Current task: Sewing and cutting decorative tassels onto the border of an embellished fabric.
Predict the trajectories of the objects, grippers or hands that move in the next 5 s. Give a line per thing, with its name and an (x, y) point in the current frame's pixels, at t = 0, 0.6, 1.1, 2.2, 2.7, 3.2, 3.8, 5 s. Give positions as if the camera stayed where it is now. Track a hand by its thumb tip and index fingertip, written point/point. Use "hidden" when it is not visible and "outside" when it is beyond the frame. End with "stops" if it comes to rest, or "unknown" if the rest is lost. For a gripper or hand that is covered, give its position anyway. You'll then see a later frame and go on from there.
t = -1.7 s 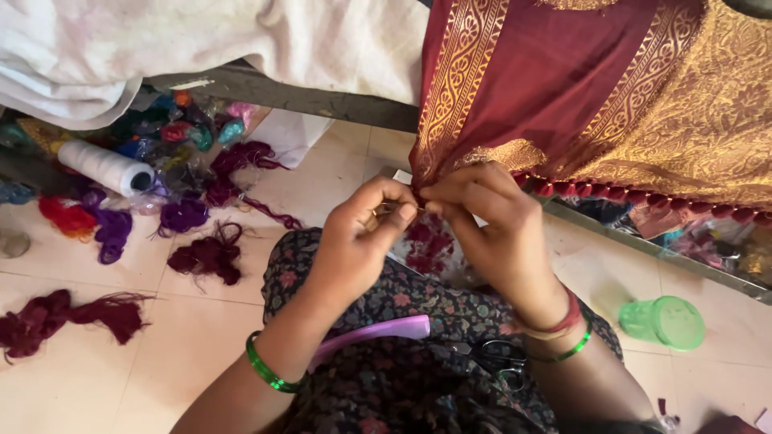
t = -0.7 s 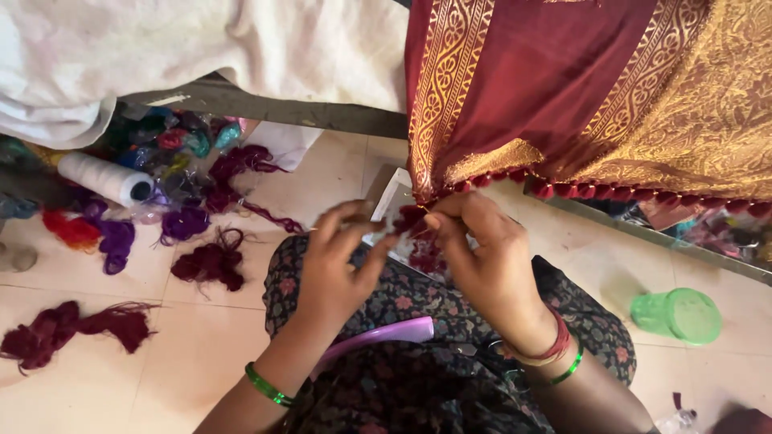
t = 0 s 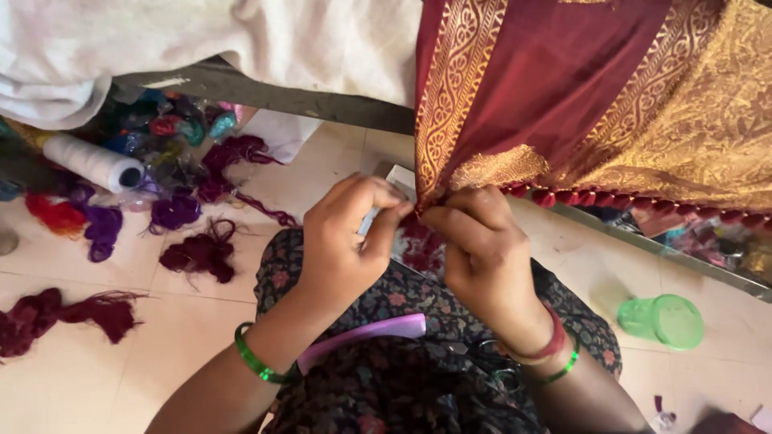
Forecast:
maroon and gold saree: (579, 102) (574, 103) (578, 106) (585, 104) (579, 113) (567, 113) (578, 129) (580, 122)
black-handled scissors: (476, 351) (476, 351) (476, 351) (476, 351) (476, 351) (476, 351) (451, 375) (516, 327)
maroon tassel thread bundle: (413, 223) (421, 225) (404, 230) (416, 256) (411, 237) (382, 215) (396, 226) hidden
gold tying thread: hidden hidden hidden (429, 218) (413, 220) (379, 236) hidden (401, 198)
left hand: (400, 202)/(392, 203) (414, 217)/(414, 209) (402, 206)/(405, 201) (419, 224)/(410, 214) (386, 207)/(384, 208) (374, 227)/(369, 224) (391, 183)/(384, 183) (386, 209)/(379, 217)
right hand: (459, 233)/(428, 213) (443, 236)/(435, 222) (421, 208)/(416, 190) (445, 223)/(448, 214) (447, 226)/(449, 223) (454, 328)/(450, 320) (483, 390)/(477, 376) (527, 384)/(527, 366)

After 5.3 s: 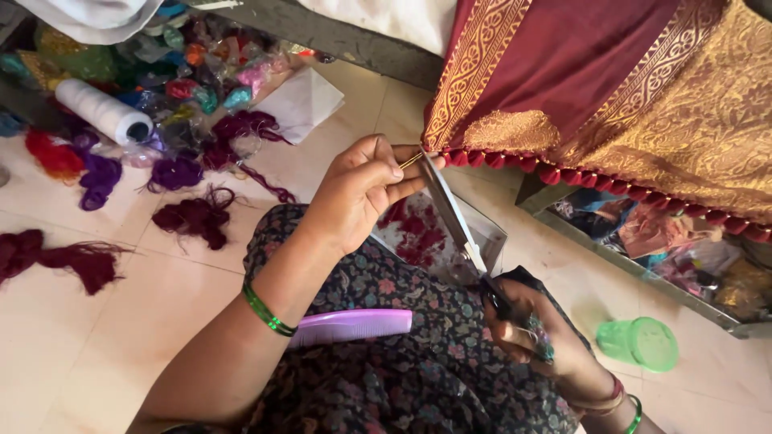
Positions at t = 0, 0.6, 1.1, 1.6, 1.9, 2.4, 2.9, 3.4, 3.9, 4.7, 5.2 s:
maroon and gold saree: (591, 96) (604, 93) (610, 89) (608, 93) (542, 122) (542, 122) (542, 122) (556, 123) (537, 114) (538, 113) (559, 112)
black-handled scissors: (476, 260) (517, 271) (516, 227) (469, 189) (462, 214) (419, 342) stops
maroon tassel thread bundle: hidden (410, 185) (429, 153) (421, 165) (378, 213) (322, 278) (371, 239) (368, 222) (365, 202) (389, 208) (396, 210)
gold tying thread: (410, 160) hidden hidden hidden hidden (337, 268) stops
left hand: (396, 166)/(389, 172) (439, 141)/(444, 136) (425, 153)/(435, 155) (418, 161)/(427, 167) (408, 189)/(412, 199) (282, 291)/(294, 299) (323, 238)/(336, 238) (389, 138)/(387, 126) (373, 168)/(376, 147) (384, 178)/(380, 177) (398, 139)/(426, 158)
right hand: (500, 331)/(491, 321) (528, 343)/(537, 328) (524, 298)/(553, 271) (488, 258)/(530, 227) (485, 275)/(515, 258) (455, 339)/(444, 330) (419, 239)/(411, 227) (480, 242)/(494, 218) (395, 181)/(387, 180) (402, 183)/(404, 176) (412, 189)/(415, 172)

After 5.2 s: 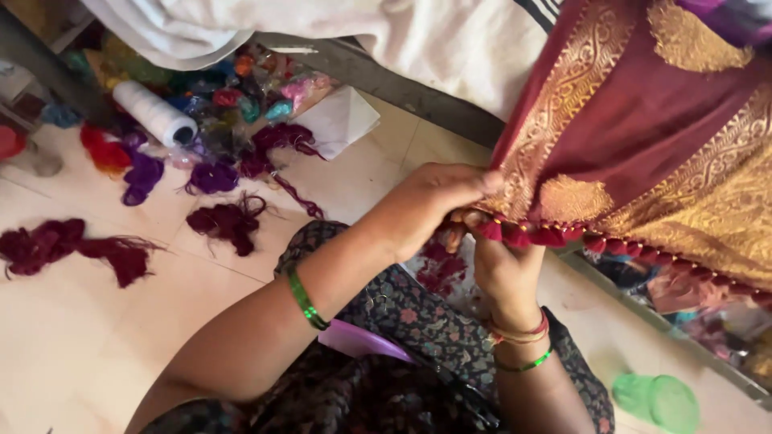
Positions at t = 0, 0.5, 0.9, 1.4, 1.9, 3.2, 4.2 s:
maroon and gold saree: (639, 151) (645, 155) (656, 145) (647, 146) (630, 144) (655, 151) (645, 151)
black-handled scissors: (459, 372) (459, 372) (453, 371) (448, 371) (443, 370) (567, 310) (500, 365)
maroon tassel thread bundle: (455, 235) hidden hidden hidden (384, 232) (400, 227) (433, 245)
thin metal needle: (470, 210) (478, 215) (485, 218) hidden hidden hidden hidden
left hand: (475, 166)/(500, 187) (494, 184)/(504, 198) (490, 184)/(505, 203) (496, 200)/(496, 205) (478, 192)/(479, 188) (488, 201)/(488, 195) (460, 189)/(467, 191)
right hand: (474, 215)/(480, 198) (479, 231)/(467, 221) (470, 227)/(466, 221) (474, 299)/(470, 295) (475, 404)/(464, 376) (570, 382)/(577, 349) (523, 366)/(524, 348)

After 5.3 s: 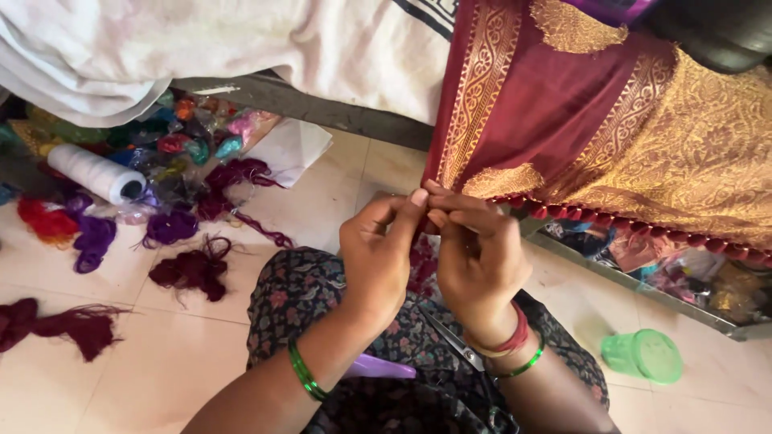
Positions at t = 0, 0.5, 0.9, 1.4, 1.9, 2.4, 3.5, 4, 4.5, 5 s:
maroon and gold saree: (597, 127) (599, 126) (595, 127) (595, 134) (585, 132) (577, 128) (540, 132) (562, 124) (578, 126) (571, 123)
maroon tassel thread bundle: (422, 241) (435, 245) (436, 248) (431, 229) (429, 273) (478, 192) (386, 261) (366, 244) (373, 224) (385, 220)
thin metal needle: hidden hidden (451, 216) (456, 207) (442, 210) (607, 170) hidden hidden hidden hidden
left hand: (419, 200)/(429, 214) (423, 204)/(416, 224) (424, 215)/(417, 231) (421, 200)/(424, 196) (413, 205)/(436, 199) (400, 204)/(419, 199) (384, 235)/(387, 238) (365, 222)/(367, 225) (367, 220)/(367, 224) (378, 217)/(380, 219)
right hand: (443, 204)/(459, 210) (462, 206)/(479, 209) (472, 221)/(491, 224) (481, 194)/(491, 194) (457, 197)/(471, 195) (665, 157)/(664, 154) (402, 317)/(397, 312) (401, 262)/(400, 251) (435, 325)/(439, 316) (516, 364)/(525, 350)

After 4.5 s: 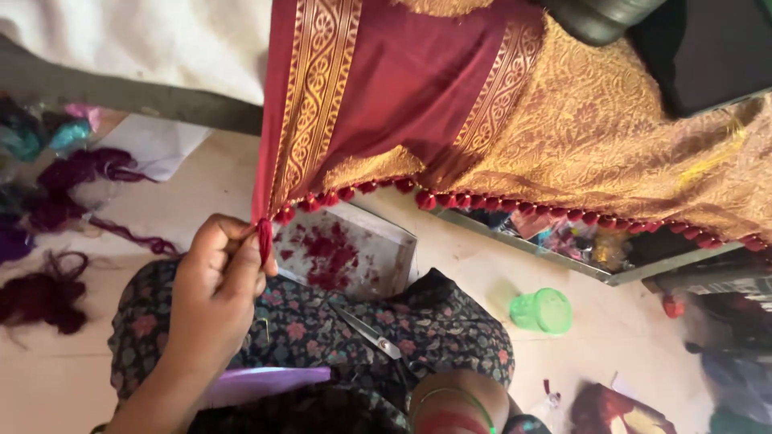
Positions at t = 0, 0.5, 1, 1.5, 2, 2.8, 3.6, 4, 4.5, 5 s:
maroon and gold saree: (482, 121) (475, 117) (457, 121) (452, 117) (394, 187) (416, 148) (455, 132) stops
pink-purple comb: (268, 382) (268, 382) (268, 382) (268, 382) (268, 382) (331, 341) (370, 258) (362, 262) (363, 284) (406, 311)
maroon tassel thread bundle: (265, 244) (280, 237) (289, 243) (300, 234) (301, 246) (277, 243) (244, 250) (275, 247) (270, 247) (256, 253)
left hand: (257, 240)/(258, 245) (271, 234)/(274, 237) (287, 241)/(291, 245) (294, 241)/(290, 223) (291, 211)/(297, 211) (278, 202)/(291, 208) (275, 214)/(282, 218) (275, 218)/(282, 222) stops
right hand: (346, 358)/(349, 347) (426, 418)/(435, 401) (312, 218)/(268, 211) (314, 234)/(296, 237) (321, 277)/(309, 274) (347, 340)/(331, 331) (367, 255)/(348, 246) (368, 249)/(350, 242) (378, 273)/(346, 254) (384, 286)/(389, 279)

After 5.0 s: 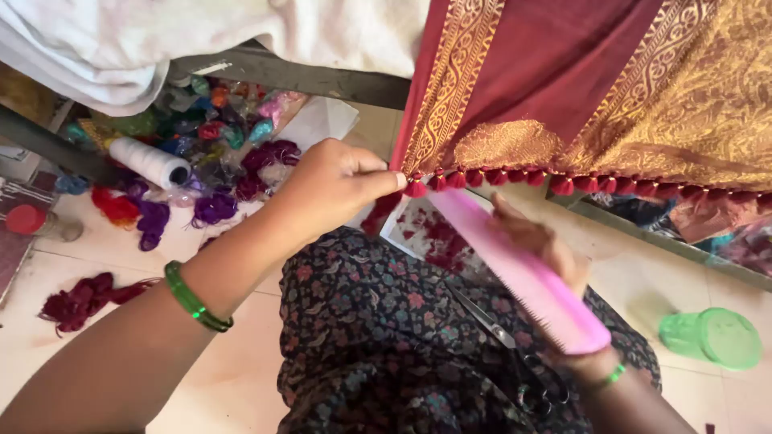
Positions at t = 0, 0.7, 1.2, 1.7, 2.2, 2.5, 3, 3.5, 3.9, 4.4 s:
maroon and gold saree: (579, 96) (592, 91) (585, 91) (611, 104) (605, 104) (602, 108) (609, 111) (601, 106) (581, 112) (582, 109)
pink-purple comb: (516, 268) (515, 241) (415, 320) (363, 334) stops
maroon tassel thread bundle: (380, 212) (392, 215) (393, 209) (422, 223) (421, 240) (427, 239) (449, 239) (415, 249) (413, 227) (413, 230)
left hand: (399, 183)/(398, 188) (401, 183)/(407, 184) (399, 190)/(404, 191) (420, 227)/(415, 220) (421, 202)/(434, 194) (421, 194)/(435, 194) (428, 220)/(438, 207) (418, 217)/(426, 210) (407, 221)/(420, 216) (384, 229)/(385, 205)
right hand: (493, 258)/(499, 250) (508, 233)/(519, 229) (428, 315)/(420, 301) (434, 187)/(418, 186) (444, 217)/(419, 234) (439, 249)/(424, 239) (473, 240)/(456, 262) (409, 284)/(399, 305) (435, 213)/(403, 190) (426, 223)/(415, 230)

